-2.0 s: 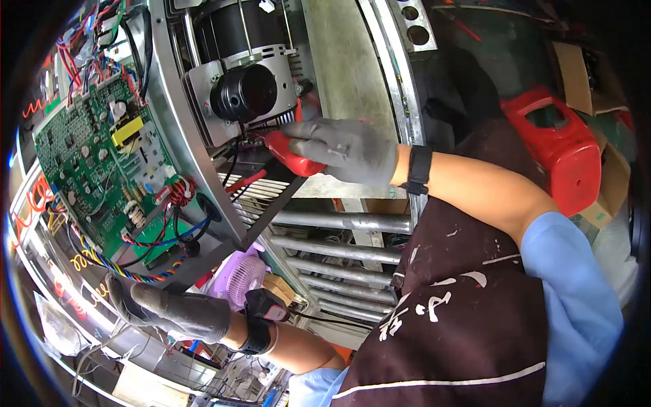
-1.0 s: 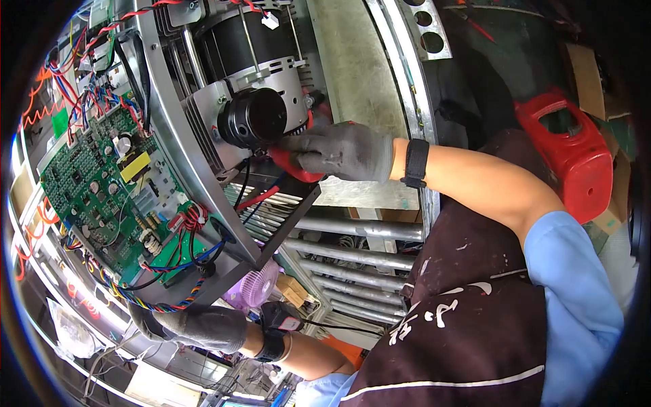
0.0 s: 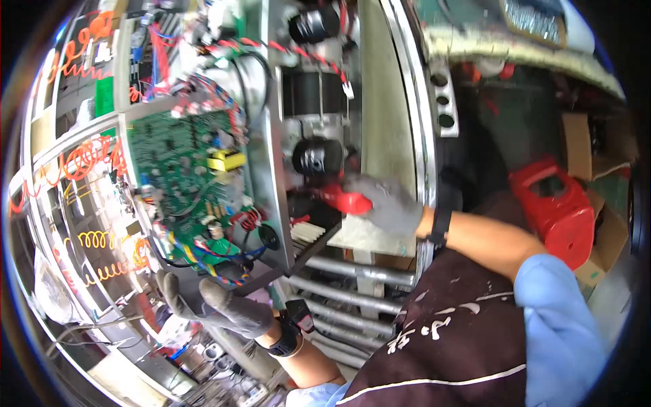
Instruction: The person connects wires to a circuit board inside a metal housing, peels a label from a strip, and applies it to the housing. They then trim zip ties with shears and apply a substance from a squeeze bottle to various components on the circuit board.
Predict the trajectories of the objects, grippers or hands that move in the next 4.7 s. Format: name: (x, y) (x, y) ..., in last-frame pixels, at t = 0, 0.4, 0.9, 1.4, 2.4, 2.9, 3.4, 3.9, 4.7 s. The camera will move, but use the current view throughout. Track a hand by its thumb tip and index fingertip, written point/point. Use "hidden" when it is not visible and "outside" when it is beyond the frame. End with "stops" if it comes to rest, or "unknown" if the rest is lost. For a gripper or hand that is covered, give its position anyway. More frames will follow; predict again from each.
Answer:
red squeeze bottle: (344, 199) (429, 169) outside outside hidden hidden hidden hidden hidden
left hand: (201, 284)/(168, 275) (200, 293)/(167, 279) (176, 294)/(162, 280) (179, 298)/(160, 286) (192, 309)/(175, 302) (185, 310)/(170, 304) unknown
right hand: (359, 206)/(347, 187) (446, 158)/(437, 150) unknown

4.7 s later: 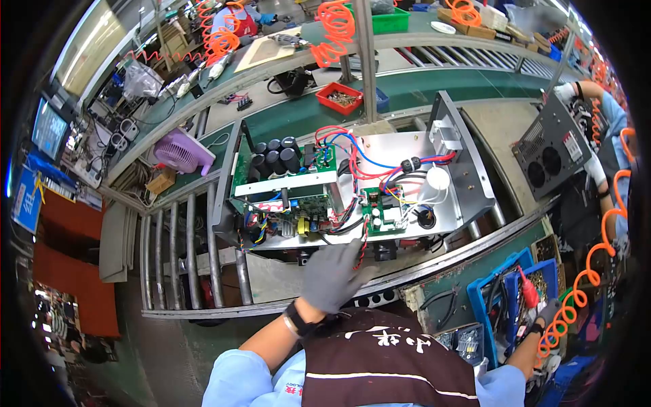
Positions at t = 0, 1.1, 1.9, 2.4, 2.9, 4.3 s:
white zip tie: hidden (378, 265) (356, 274) (352, 250) (350, 240) (348, 235)
twisted red and black wire with white connector: (365, 232) (355, 235) (356, 234) (359, 232) (351, 222) (357, 228)
left hand: (367, 268)/(357, 240) (348, 248)/(343, 236) (346, 239)/(349, 232) (346, 243)/(348, 238) (342, 238)/(344, 230) (336, 235)/(343, 227)
right hand: (554, 295)/(554, 298) (378, 258)/(374, 255) (357, 251)/(353, 239) (359, 251)/(359, 244) (359, 244)/(352, 238) (355, 248)/(356, 249)

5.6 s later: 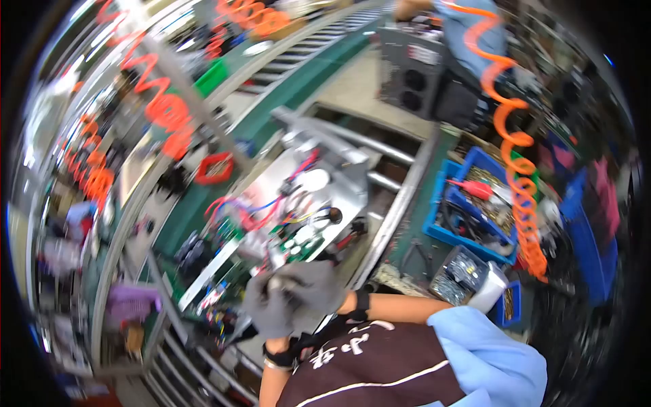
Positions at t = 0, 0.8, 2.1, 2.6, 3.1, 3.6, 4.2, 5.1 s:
red squeeze bottle: (475, 189) (475, 189) (475, 189) (475, 189) (475, 189) (475, 189) (474, 181) (453, 207)
black-handled shears: (415, 256) hidden (323, 290) (323, 292) (385, 261) (424, 238) (423, 246) (423, 246)
left hand: (275, 281)/(273, 275) (297, 311)/(298, 306) (292, 293)/(306, 297) (302, 301)/(312, 305) (251, 387)/(255, 389) (223, 383)/(225, 380) (175, 331)/(169, 302) (183, 317)/(176, 304)
right hand: (284, 283)/(279, 273) (374, 255)/(385, 245) (331, 305)/(317, 267) (326, 304)/(312, 274) (415, 255)/(418, 241) (419, 242)/(431, 228) (483, 187)/(483, 172) (473, 204)/(458, 200)

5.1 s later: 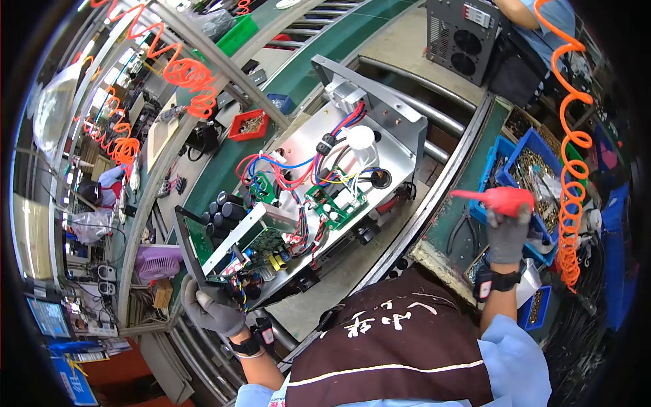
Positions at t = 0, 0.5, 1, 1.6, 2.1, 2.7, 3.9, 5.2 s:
red squeeze bottle: (503, 200) (399, 262) (305, 173) (290, 229) (286, 205) (292, 192) (321, 254) (277, 163)
right hand: (525, 203)/(510, 193) (389, 272)/(410, 255) (277, 188)/(287, 160) (276, 246)/(265, 235) (267, 223)/(265, 204) (274, 214)/(268, 190) (327, 291)/(323, 282) (260, 174)/(266, 151)

